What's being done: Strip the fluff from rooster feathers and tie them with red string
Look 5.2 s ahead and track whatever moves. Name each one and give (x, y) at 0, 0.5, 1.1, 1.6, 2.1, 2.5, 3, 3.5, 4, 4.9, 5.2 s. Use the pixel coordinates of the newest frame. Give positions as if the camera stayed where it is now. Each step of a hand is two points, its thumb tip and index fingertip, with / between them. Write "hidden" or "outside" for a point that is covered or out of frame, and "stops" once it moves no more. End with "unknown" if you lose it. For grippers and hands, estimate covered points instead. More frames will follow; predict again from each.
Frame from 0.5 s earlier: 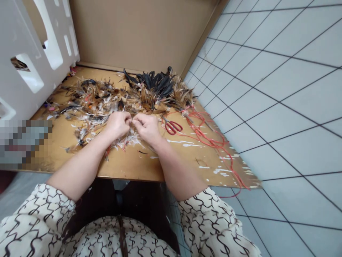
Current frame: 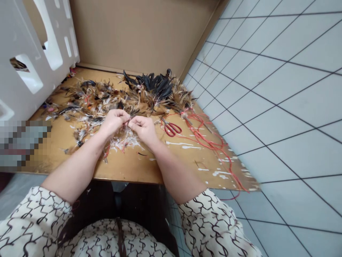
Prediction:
small bunch of brown feathers: (133, 116) (145, 124) (135, 113) (134, 112) (133, 112) (134, 112) (132, 115) (133, 119) (132, 121) (137, 109) (137, 109)
left hand: (131, 117)/(129, 121) (137, 125)/(135, 128) (131, 120)/(131, 121) (131, 117)/(130, 117) (131, 121)/(130, 120) (133, 120)/(131, 120) (132, 120)/(132, 119) (133, 120)/(132, 120) (134, 119)/(129, 121) (138, 120)/(134, 123) (137, 119)/(133, 121)
right hand: (129, 123)/(130, 128) (137, 121)/(139, 124) (131, 119)/(131, 125) (134, 116)/(133, 123) (132, 117)/(131, 122) (133, 118)/(135, 117) (133, 123)/(131, 120) (133, 124)/(129, 122) (129, 124)/(125, 124) (137, 114)/(140, 117) (136, 115)/(140, 117)

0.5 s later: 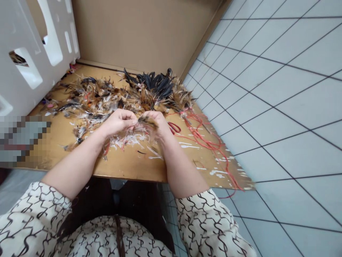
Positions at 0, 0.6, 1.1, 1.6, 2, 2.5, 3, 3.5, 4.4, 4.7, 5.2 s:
small bunch of brown feathers: (146, 122) (136, 111) (135, 109) (134, 109) (135, 110) (134, 112) (134, 116) (132, 119) (138, 107) stops
left hand: (138, 123)/(135, 126) (132, 117)/(132, 119) (132, 114)/(131, 115) (132, 119)/(131, 117) (134, 117)/(132, 117) (133, 118)/(133, 117) (134, 118)/(133, 117) (135, 117)/(130, 118) (139, 117)/(135, 121) (138, 117)/(134, 119) (141, 115)/(133, 114)
right hand: (138, 119)/(140, 121) (132, 117)/(132, 122) (135, 113)/(134, 120) (133, 114)/(132, 119) (134, 115)/(136, 115) (134, 121)/(132, 118) (134, 121)/(130, 120) (130, 121)/(126, 121) (138, 112)/(141, 115) (138, 112)/(141, 114) (135, 113)/(138, 116)

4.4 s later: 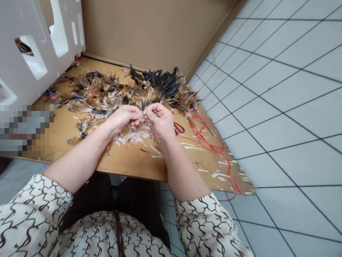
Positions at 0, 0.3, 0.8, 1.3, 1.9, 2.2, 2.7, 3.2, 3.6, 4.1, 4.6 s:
small bunch of brown feathers: (145, 104) (145, 104) (144, 105) (145, 105) (145, 106) (143, 108) (143, 108) (143, 112) (144, 113) (144, 116) (145, 109)
left hand: (146, 115)/(141, 118) (144, 115)/(140, 116) (148, 113)/(140, 111) (147, 116)/(138, 108) (144, 113)/(142, 113) (141, 110)/(139, 112) (143, 113)/(141, 114) (141, 112)/(140, 114) (141, 113)/(140, 115) (141, 117)/(142, 120) (143, 114)/(141, 111)
right hand: (146, 109)/(147, 113) (146, 110)/(148, 112) (142, 110)/(145, 114) (146, 110)/(147, 112) (142, 112)/(144, 114) (143, 111)/(145, 114) (140, 112)/(143, 115) (142, 113)/(146, 114) (142, 114)/(147, 114) (141, 115)/(147, 115) (142, 112)/(148, 112)

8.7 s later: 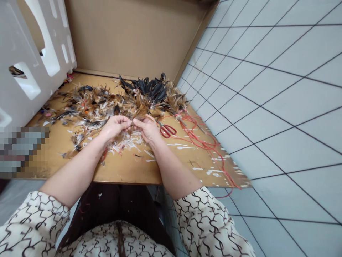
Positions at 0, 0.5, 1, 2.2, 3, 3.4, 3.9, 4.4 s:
small bunch of brown feathers: (138, 115) (137, 119) (135, 118) (120, 121) hidden hidden hidden hidden
dark brown fluffy feather: hidden hidden hidden hidden (110, 114) (120, 118) (120, 116) (125, 120)
left hand: (135, 123)/(131, 125) (131, 128)/(131, 129) (131, 127)/(130, 127) (110, 125)/(115, 116) (114, 116)/(113, 114) (125, 118)/(121, 112) (117, 116)/(116, 111) (128, 120)/(126, 119)
right hand: (130, 119)/(136, 120) (136, 117)/(142, 117) (132, 121)/(139, 123) (126, 125)/(125, 126) (125, 123)/(125, 125) (119, 120)/(125, 125) (123, 120)/(125, 122) (126, 120)/(121, 124)

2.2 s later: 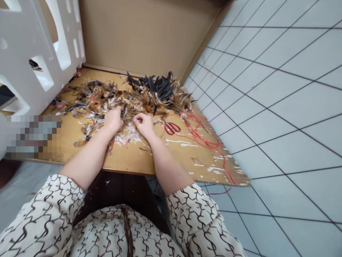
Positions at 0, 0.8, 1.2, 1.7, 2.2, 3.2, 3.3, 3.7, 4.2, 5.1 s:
dark brown fluffy feather: hidden (119, 109) (129, 113) (129, 111) (133, 115) (133, 116) (133, 116) (134, 118) (133, 117) (131, 115)
left hand: (119, 119)/(123, 111) (123, 110)/(122, 109) (134, 113)/(130, 107) (126, 111)/(126, 106) (137, 115)/(135, 114) (135, 115)/(133, 115) (135, 115)/(134, 114) (134, 115)/(133, 114) (131, 124)/(128, 120) (122, 123)/(125, 124)
right hand: (134, 120)/(133, 121) (133, 119)/(133, 120) (128, 115)/(133, 120) (131, 115)/(134, 117) (134, 116)/(129, 118) (134, 115)/(136, 116) (134, 114)/(136, 116) (135, 117)/(137, 118) (146, 109)/(149, 117) (140, 114)/(140, 115)

